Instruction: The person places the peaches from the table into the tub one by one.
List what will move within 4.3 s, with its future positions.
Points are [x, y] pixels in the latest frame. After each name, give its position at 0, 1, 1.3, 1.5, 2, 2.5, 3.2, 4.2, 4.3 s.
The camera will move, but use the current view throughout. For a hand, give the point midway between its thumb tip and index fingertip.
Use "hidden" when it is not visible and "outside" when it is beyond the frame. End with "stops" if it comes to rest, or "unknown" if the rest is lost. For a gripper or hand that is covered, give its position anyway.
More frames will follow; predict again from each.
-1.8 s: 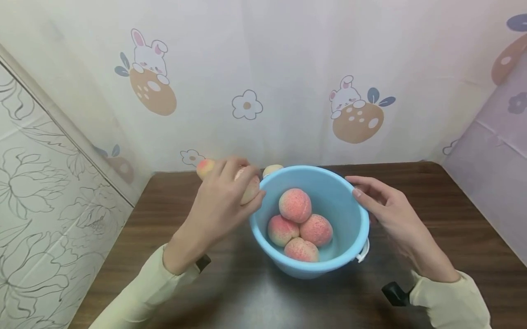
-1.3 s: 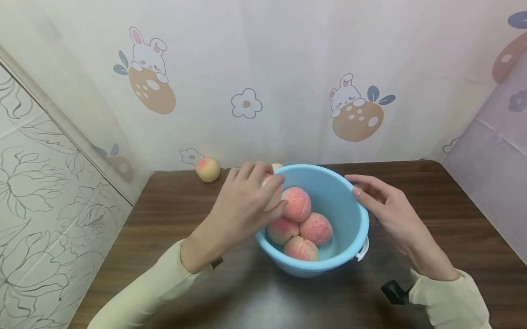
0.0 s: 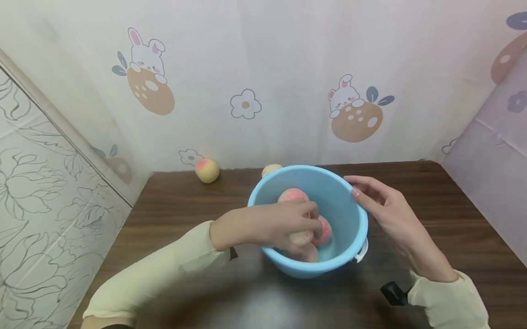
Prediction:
pink speckled peach: [296, 230] [284, 235] stops
left hand: [323, 247] [326, 252] [321, 222] [308, 188] [277, 149] [292, 153] [304, 180] [299, 180] [298, 179]

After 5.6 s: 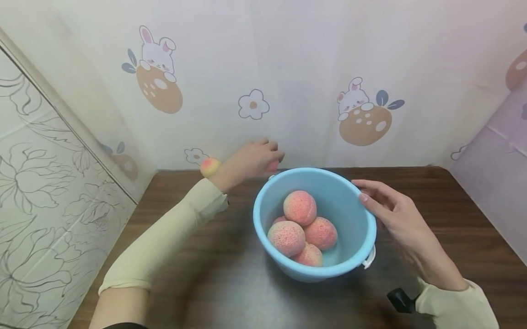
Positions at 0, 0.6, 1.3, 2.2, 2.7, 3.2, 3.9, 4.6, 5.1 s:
pink and cream speckled peach: [270, 164] [283, 163] [313, 194] [323, 241] [327, 243] stops
left hand: [286, 166] [305, 164] [335, 205] [345, 259] [346, 258] [348, 253] [338, 207] [281, 149] [249, 146]

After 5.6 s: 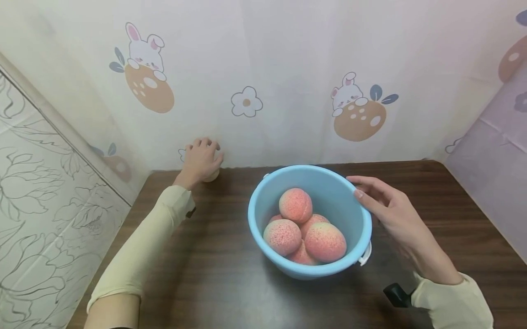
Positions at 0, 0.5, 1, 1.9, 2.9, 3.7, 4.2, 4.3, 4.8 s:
yellow peach with a red tip: [208, 170] [208, 170] [208, 170] [210, 169] [232, 164] [259, 168] [283, 182] [289, 187] [302, 206]
left hand: [227, 151] [223, 160] [222, 164] [223, 166] [248, 163] [280, 164] [308, 185] [315, 193] [329, 216]

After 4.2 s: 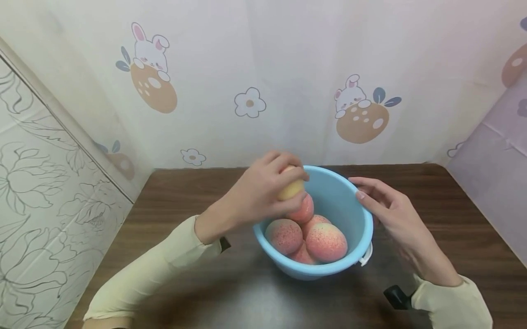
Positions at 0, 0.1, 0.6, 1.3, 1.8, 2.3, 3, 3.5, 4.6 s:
pink speckled peach: [284, 237] [284, 237] [284, 237] [284, 237] [284, 237] [284, 237] [284, 237] [284, 237] [274, 196]
pink and cream speckled peach: [327, 242] [327, 242] [327, 242] [327, 242] [327, 242] [327, 242] [327, 242] [327, 242] [308, 199]
yellow peach with a red tip: [287, 184] [293, 188] [306, 207] [308, 209] [305, 210] [305, 210] [305, 210] [305, 210] [291, 171]
light blue plastic tub: [312, 222] [312, 222] [312, 222] [312, 222] [312, 222] [312, 222] [312, 223] [312, 223] [295, 186]
left hand: [312, 187] [319, 194] [333, 218] [335, 213] [310, 201] [271, 200] [265, 200] [265, 202] [261, 162]
right hand: [362, 189] [362, 189] [362, 189] [362, 189] [362, 189] [363, 189] [368, 197] [368, 197] [348, 159]

